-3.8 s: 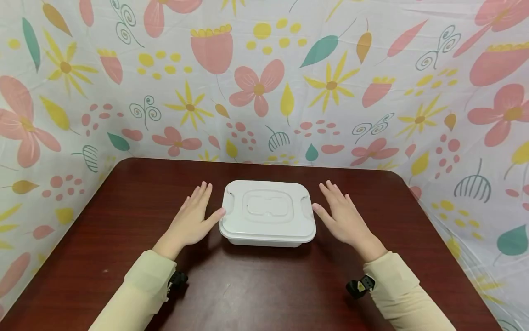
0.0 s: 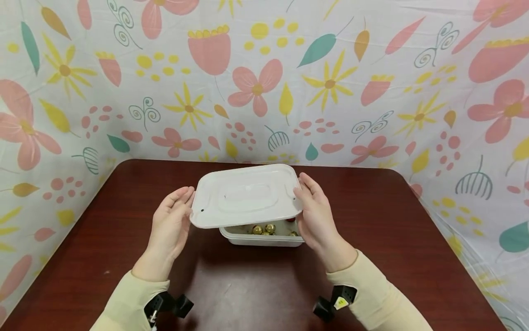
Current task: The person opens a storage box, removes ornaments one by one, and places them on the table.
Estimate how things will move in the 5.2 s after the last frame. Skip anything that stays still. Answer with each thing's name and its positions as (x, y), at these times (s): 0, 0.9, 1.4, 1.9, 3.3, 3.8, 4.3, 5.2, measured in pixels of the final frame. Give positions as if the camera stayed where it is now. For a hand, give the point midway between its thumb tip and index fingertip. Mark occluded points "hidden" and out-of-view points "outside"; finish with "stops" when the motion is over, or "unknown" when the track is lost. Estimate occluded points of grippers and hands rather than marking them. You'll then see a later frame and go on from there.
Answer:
white plastic lid: (246, 195) (194, 211) (167, 222) (158, 235) stops
left hand: (198, 199) (147, 196) (126, 205) unknown
right hand: (307, 180) (254, 198) (222, 209) (197, 228) (217, 226) (269, 212) (290, 213) (300, 220)

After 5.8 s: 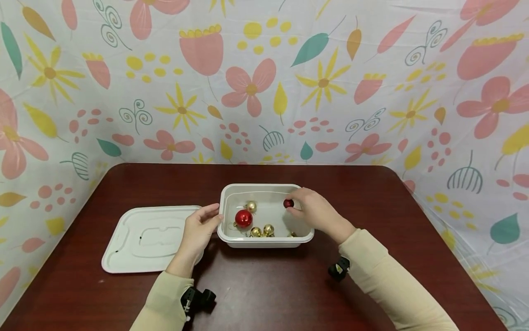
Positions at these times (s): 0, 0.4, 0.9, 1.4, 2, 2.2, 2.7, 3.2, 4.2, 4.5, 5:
small dark red ball ornament: (288, 203) (312, 193) (323, 200) (323, 207) stops
gold ball ornament: (269, 230) (269, 230) (269, 230) (269, 230) (269, 230) (269, 230) (269, 230) (267, 229) (271, 216) (275, 212) (289, 205)
right hand: (296, 206) (320, 193) (332, 201) (332, 208) (332, 196) (319, 194) (283, 212) (275, 228) (278, 217) (283, 212) (298, 206)

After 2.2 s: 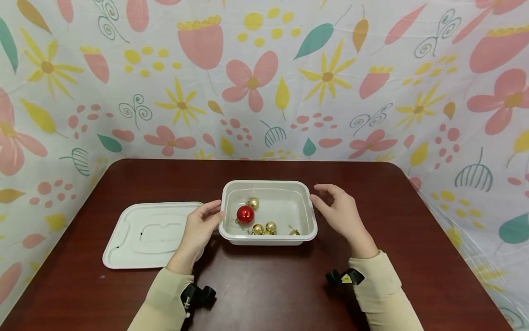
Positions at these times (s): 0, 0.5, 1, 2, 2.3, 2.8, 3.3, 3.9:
gold ball ornament: (270, 227) (270, 227) (269, 227) (273, 214) (277, 210) (291, 203) (311, 198) (335, 197)
right hand: (321, 192) (285, 210) (277, 226) (280, 215) (285, 210) (300, 204) (321, 198) (345, 198)

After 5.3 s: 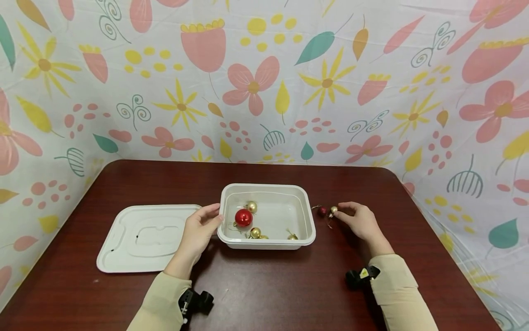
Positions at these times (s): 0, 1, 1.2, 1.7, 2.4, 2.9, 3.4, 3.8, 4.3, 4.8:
large shiny red ball ornament: (243, 218) (243, 218) (243, 218) (243, 218) (243, 218) (247, 221) (258, 219) (270, 214) (302, 201) (336, 201)
right hand: (345, 208) (314, 198) (305, 199) (281, 206) (256, 220) (256, 219) (266, 217) (279, 212) (312, 202) (349, 202)

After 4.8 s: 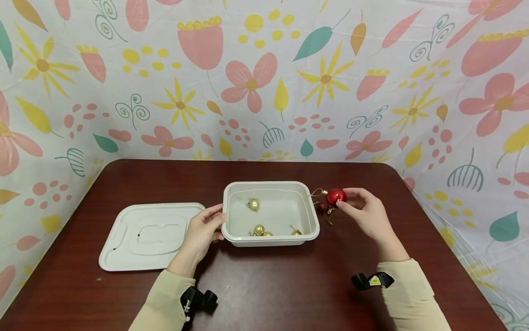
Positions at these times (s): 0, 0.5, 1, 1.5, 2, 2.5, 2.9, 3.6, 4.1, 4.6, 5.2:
large shiny red ball ornament: (336, 197) (346, 205) (346, 207) (342, 205) stops
gold ball ornament: (259, 230) (259, 230) (259, 230) (259, 230) (259, 230) (259, 230) (259, 230) (258, 230) (259, 225) (274, 212) (319, 204)
right hand: (348, 198) (359, 205) (359, 207) (358, 201) (334, 195) (300, 203) (277, 211) (265, 229) (267, 226) (283, 214) (329, 205)

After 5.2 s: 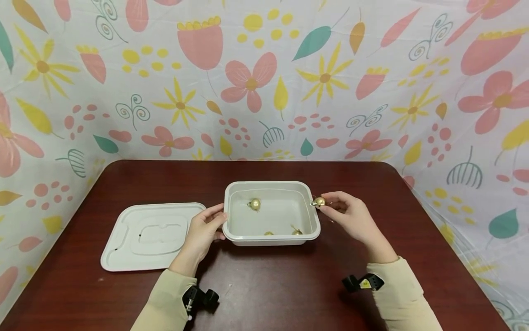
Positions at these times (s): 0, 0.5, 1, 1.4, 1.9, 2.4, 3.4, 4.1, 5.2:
gold ball ornament: (319, 202) (338, 209) (336, 216) stops
tiny gold ornament: (298, 232) (298, 232) (298, 232) (298, 232) (298, 232) hidden hidden (306, 201) (354, 220)
right hand: (329, 203) (348, 209) (348, 217) (344, 209) (304, 210) (293, 227) (288, 223) (313, 200) (364, 216)

